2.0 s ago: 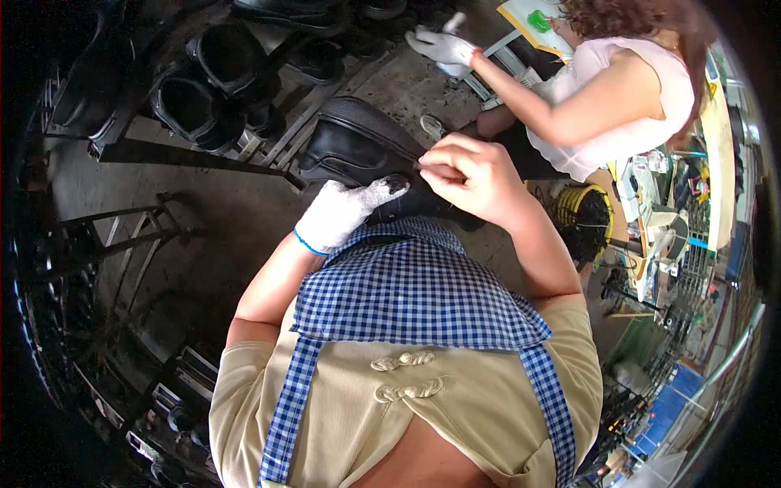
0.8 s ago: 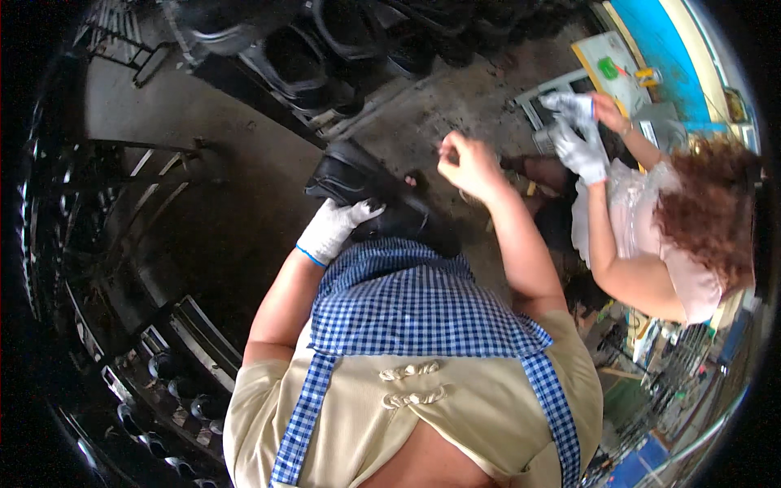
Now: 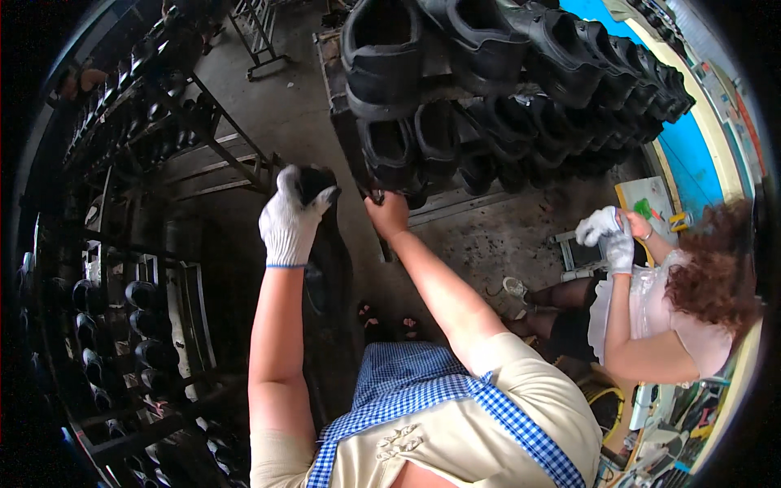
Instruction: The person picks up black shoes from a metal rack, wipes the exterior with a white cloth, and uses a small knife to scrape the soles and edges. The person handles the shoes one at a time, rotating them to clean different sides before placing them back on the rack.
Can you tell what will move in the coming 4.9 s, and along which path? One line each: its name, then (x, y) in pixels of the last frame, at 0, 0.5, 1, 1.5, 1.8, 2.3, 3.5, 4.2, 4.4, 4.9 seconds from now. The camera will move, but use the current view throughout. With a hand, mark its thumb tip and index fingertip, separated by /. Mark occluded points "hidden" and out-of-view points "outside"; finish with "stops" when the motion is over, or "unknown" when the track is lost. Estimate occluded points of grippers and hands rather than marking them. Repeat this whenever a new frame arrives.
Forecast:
black leather shoe: (322, 250) (324, 324) (350, 449) outside outside outside outside outside outside outside
wheeled metal shoe rack: (488, 128) (504, 217) (532, 328) (522, 437) outside outside outside outside outside outside
left hand: (329, 192)/(295, 175) (328, 283)/(322, 279) (332, 423)/(325, 418) outside outside outside outside outside outside outside
right hand: (364, 199)/(374, 197) (402, 294)/(399, 285) (525, 264)/(511, 269) (498, 345)/(485, 348) (493, 375)/(483, 379) (509, 408)/(494, 413) (475, 472)/(466, 475) outside outside outside

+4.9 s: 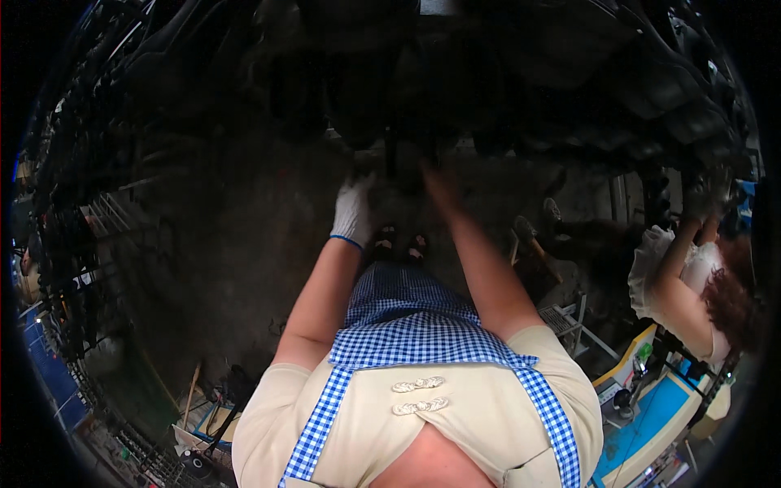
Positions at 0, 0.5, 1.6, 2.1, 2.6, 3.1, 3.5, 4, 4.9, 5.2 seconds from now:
black leather shoe: (364, 146) (362, 143) (522, 287) (564, 286) (566, 299) (597, 274) (564, 278) (566, 291) (355, 190) (319, 128)
small knife: hidden hidden hidden (583, 343) (564, 333) (550, 319) hidden hidden hidden hidden
left hand: (368, 175)/(369, 168) (357, 170)/(353, 148) (522, 310)/(519, 281) (550, 315)/(552, 291) (554, 312)/(558, 293) (580, 267)/(591, 242) (524, 346)/(537, 332) (613, 278)/(628, 216) (336, 210)/(319, 179) (311, 146)/(304, 136)
right hand: (416, 162)/(434, 143) (408, 130)/(419, 122) (572, 293)/(581, 293) (587, 312)/(600, 307) (585, 310)/(597, 311) (539, 325)/(540, 317) (573, 317)/(556, 289) (546, 310)/(537, 285) (388, 208)/(378, 213) (392, 156)/(404, 134)

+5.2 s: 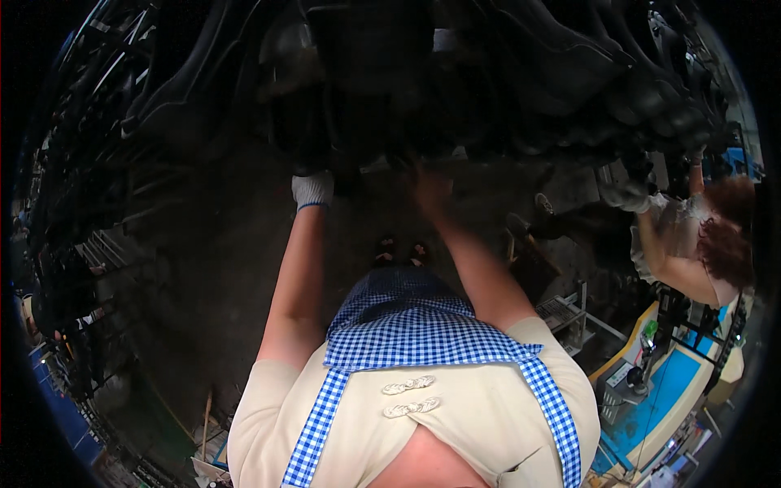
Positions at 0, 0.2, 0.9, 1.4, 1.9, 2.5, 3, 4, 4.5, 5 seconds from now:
small knife: hidden hidden hidden (523, 343) (530, 348) (554, 357) hidden hidden (625, 223) (651, 215)
left hand: (323, 170)/(314, 161) (324, 141)/(311, 130) (432, 252)/(436, 238) (513, 291)/(516, 283) (510, 294)/(512, 288) (565, 321)/(568, 315) (582, 304)/(583, 296) (605, 178)/(601, 175) (658, 168)/(654, 164) (714, 153)/(719, 146)
right hand: (403, 176)/(412, 155) (382, 170)/(386, 150) (519, 307)/(517, 305) (521, 342)/(516, 342) (524, 351)/(521, 349) (555, 360)/(553, 356) (561, 354)/(559, 350) (621, 239)/(618, 238) (624, 223)/(620, 224) (650, 213)/(646, 211)

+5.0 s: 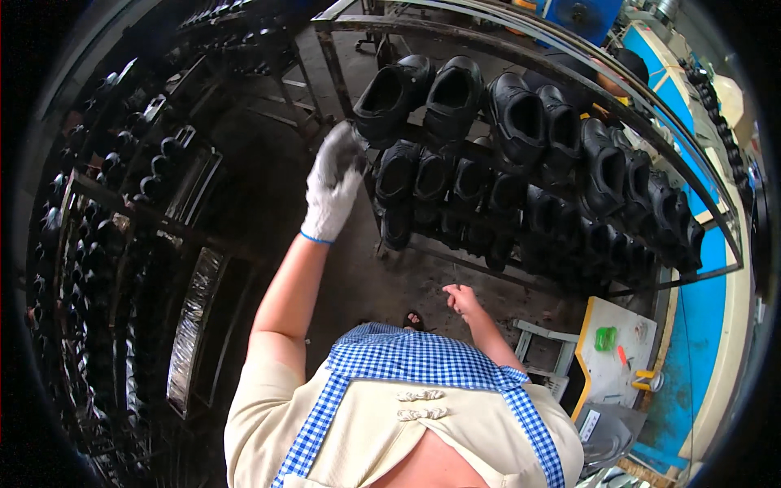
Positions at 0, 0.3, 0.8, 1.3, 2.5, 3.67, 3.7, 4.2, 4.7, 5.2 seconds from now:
small knife: (455, 283) (443, 234) hidden hidden (446, 232) (471, 196) (461, 185) (435, 154) (441, 266) (456, 303)
black leather shoe: (390, 98) (394, 92) (392, 194) (388, 233) (395, 230) (415, 142) (406, 135) (398, 91) stops
left hand: (357, 165)/(348, 130) (385, 134)/(384, 114) (332, 202)/(329, 171) (346, 195)/(352, 168) (342, 212)/(359, 211) (351, 229)/(361, 216) (350, 236)/(360, 224) (318, 254)/(323, 241) (414, 198)/(409, 161) (456, 128)/(473, 104)
right hand: (449, 287)/(443, 290) (434, 236)/(422, 238) (413, 243)/(398, 225) (435, 266)/(418, 272) (393, 265)/(437, 215) (406, 211)/(450, 178) (399, 196)/(445, 162) (397, 170)/(423, 152) (433, 271)/(427, 277) (446, 299)/(440, 300)

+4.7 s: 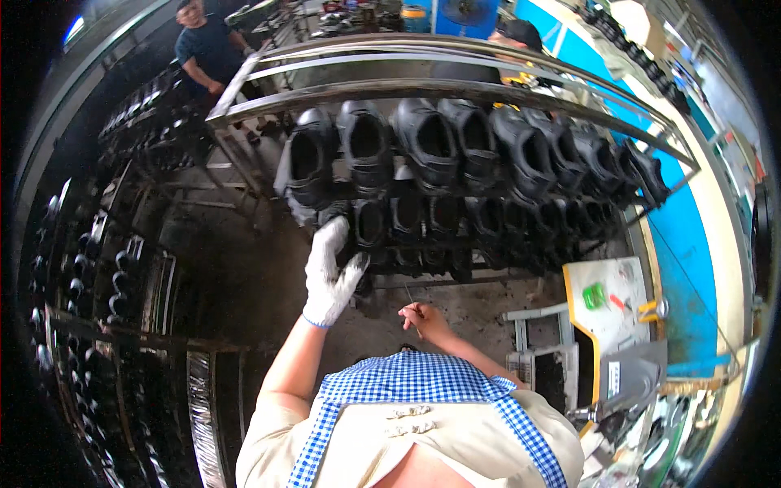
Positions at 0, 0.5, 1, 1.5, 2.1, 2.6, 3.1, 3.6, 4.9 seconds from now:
small knife: (411, 303) (438, 329) hidden hidden (460, 300) (491, 285) (519, 274) (546, 263) (672, 268)
black leather shoe: (644, 173) (644, 173) (644, 173) (644, 173) (644, 173) (644, 173) (644, 173) (644, 173) (653, 256)
left hand: (360, 257)/(344, 224) (377, 176)/(385, 149) (388, 246)/(402, 216) (441, 198)/(455, 156) (439, 198)/(464, 150) (434, 201)/(452, 154) (435, 210)/(444, 187) (432, 236)/(436, 212) (499, 296)/(508, 286)
right hand: (405, 310)/(402, 317) (428, 329)/(423, 332) (422, 334)/(421, 338) (413, 334)/(413, 336) (450, 299)/(447, 301) (482, 284)/(477, 287) (467, 292)/(462, 295) (538, 261)/(527, 272) (665, 258)/(669, 267)

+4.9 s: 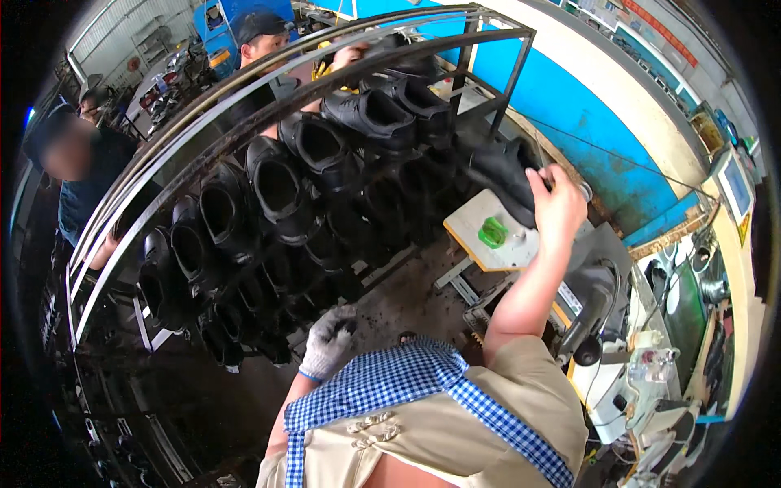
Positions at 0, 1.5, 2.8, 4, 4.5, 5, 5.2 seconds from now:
small knife: (545, 177) (328, 293) hidden (305, 321) (308, 367) (294, 348) (289, 338)
black leather shoe: (510, 177) (312, 329) (312, 323) (267, 368) (290, 375) (294, 378) (290, 373)
left hand: (348, 330)/(353, 315) (311, 350)/(305, 333) (339, 367)/(338, 354) (258, 356)/(243, 316) (294, 365)/(286, 325) (295, 372)/(287, 326) (287, 363)/(276, 323)
right hand: (527, 171)/(541, 177) (312, 311)/(316, 309) (365, 317)/(356, 325) (309, 326)/(297, 321) (312, 340)/(305, 339) (317, 336)/(315, 324) (317, 342)/(291, 338)

